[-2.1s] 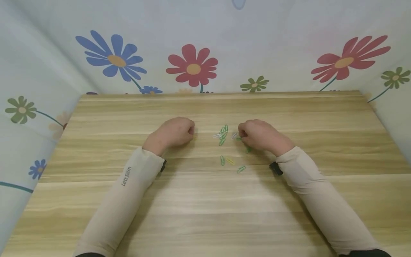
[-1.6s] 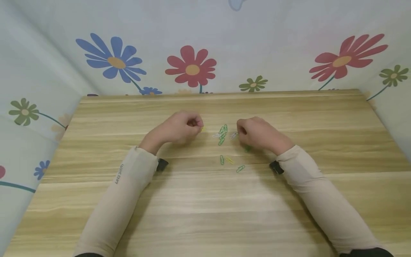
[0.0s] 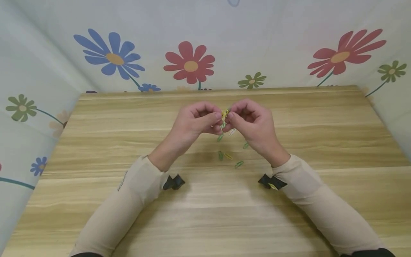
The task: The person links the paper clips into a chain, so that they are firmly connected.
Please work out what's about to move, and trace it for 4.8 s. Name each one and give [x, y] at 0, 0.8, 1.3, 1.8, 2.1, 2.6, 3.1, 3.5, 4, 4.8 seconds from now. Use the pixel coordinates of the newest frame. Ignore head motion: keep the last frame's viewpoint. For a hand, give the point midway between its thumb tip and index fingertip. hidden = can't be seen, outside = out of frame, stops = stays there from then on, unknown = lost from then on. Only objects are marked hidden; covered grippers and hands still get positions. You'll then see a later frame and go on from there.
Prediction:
yellow paper clip: [224, 116] [223, 118] [219, 127] [224, 128] [224, 128] hidden hidden hidden hidden hidden
green paper clip: [227, 112] [227, 113] [222, 121] [228, 121] [226, 123] [226, 120] [218, 111] [218, 111] stops
left hand: [217, 117] [216, 122] [210, 131] [216, 131] [222, 127] [216, 126] [209, 119] stops
right hand: [223, 116] [222, 119] [220, 124] [229, 119] [227, 121] [230, 121] [241, 147] [246, 149] stops

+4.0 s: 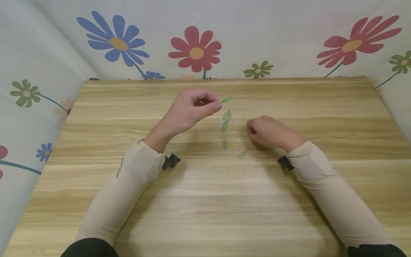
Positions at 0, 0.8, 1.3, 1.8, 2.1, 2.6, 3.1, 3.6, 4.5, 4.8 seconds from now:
yellow paper clip: hidden hidden hidden hidden hidden hidden hidden [236, 121] [231, 128] hidden
green paper clip: [226, 100] [227, 101] [228, 104] [230, 117] [233, 118] [233, 119] [236, 122] [239, 119] [235, 122] [236, 128]
green paper clip: hidden hidden hidden [248, 120] [242, 116] [240, 118] [240, 122] [243, 119] [243, 117] [238, 123]
left hand: [216, 108] [217, 110] [218, 112] [222, 119] [223, 123] [222, 124] [227, 125] [229, 123] [225, 128] [232, 123]
right hand: [247, 136] [249, 138] [249, 139] [246, 119] [241, 116] [239, 118] [234, 121] [233, 122] [242, 118] [237, 123]

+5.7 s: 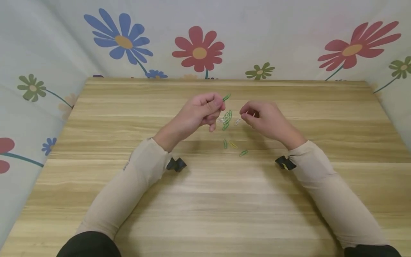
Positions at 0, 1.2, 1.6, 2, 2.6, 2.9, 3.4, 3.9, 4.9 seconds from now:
green paper clip: [226, 98] [218, 105] [221, 110] [223, 115] [225, 114] [224, 116] hidden hidden hidden
white paper clip: [238, 121] hidden [229, 112] [226, 112] [229, 106] [225, 108] [222, 111] [207, 96] [209, 97]
left hand: [219, 108] [210, 112] [214, 115] [216, 118] [218, 117] [220, 115] [216, 118] [204, 104] [205, 105]
right hand: [237, 116] [236, 123] [227, 116] [222, 114] [227, 108] [223, 110] [222, 112] [224, 119] [217, 112]

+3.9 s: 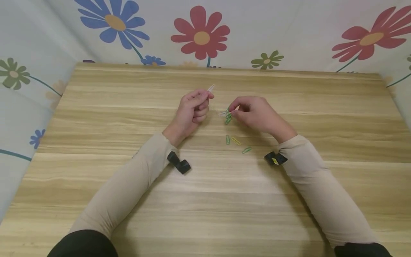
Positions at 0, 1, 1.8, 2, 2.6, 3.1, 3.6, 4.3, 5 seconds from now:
yellow paper clip: hidden hidden hidden hidden hidden [216, 118] [207, 125] [202, 127] [202, 127]
white paper clip: [211, 89] [214, 90] [217, 95] [218, 95] [220, 97] [219, 100] hidden hidden hidden
white paper clip: [222, 114] hidden [221, 94] [226, 87] [224, 90] [219, 92] [217, 93] [214, 88] [219, 97]
right hand: [227, 113] [220, 105] [218, 97] [221, 89] [221, 90] [217, 93] [221, 94] [229, 106] [230, 100]

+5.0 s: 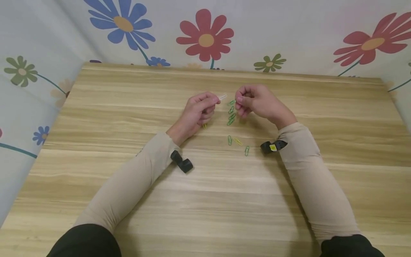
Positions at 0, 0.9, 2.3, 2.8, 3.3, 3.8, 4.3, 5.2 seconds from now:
white paper clip: [222, 97] [223, 101] hidden hidden hidden hidden hidden [219, 109]
green paper clip: [232, 103] [229, 96] [219, 90] [220, 91] [223, 96] [222, 96] [223, 98] [223, 101]
green paper clip: [231, 111] [231, 111] [231, 111] [230, 103] [229, 95] [228, 91] [227, 94] [226, 96]
right hand: [232, 101] [231, 93] [229, 107] [229, 108] [229, 96] [228, 90] [227, 92] [226, 95]

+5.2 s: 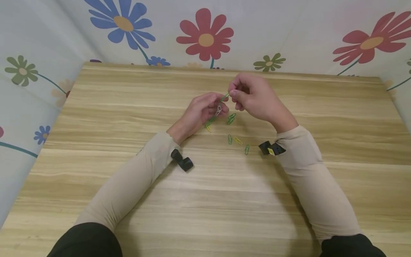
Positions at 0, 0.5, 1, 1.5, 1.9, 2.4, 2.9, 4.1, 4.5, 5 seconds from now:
white paper clip: [217, 114] [214, 116] hidden hidden hidden hidden hidden hidden [211, 117] [211, 122]
white paper clip: [220, 109] hidden hidden hidden hidden hidden hidden hidden [216, 112] [213, 117]
green paper clip: [227, 96] [225, 99] [219, 91] [220, 91] [220, 90] [223, 95] [223, 96] [222, 95] [223, 99] hidden
green paper clip: [232, 117] [232, 117] [232, 117] [231, 110] [231, 104] [231, 96] [229, 94] [230, 91] [228, 93] [223, 95]
right hand: [227, 94] [224, 97] [229, 112] [230, 119] [231, 114] [229, 100] [228, 95] [231, 87] [230, 90] [228, 95]

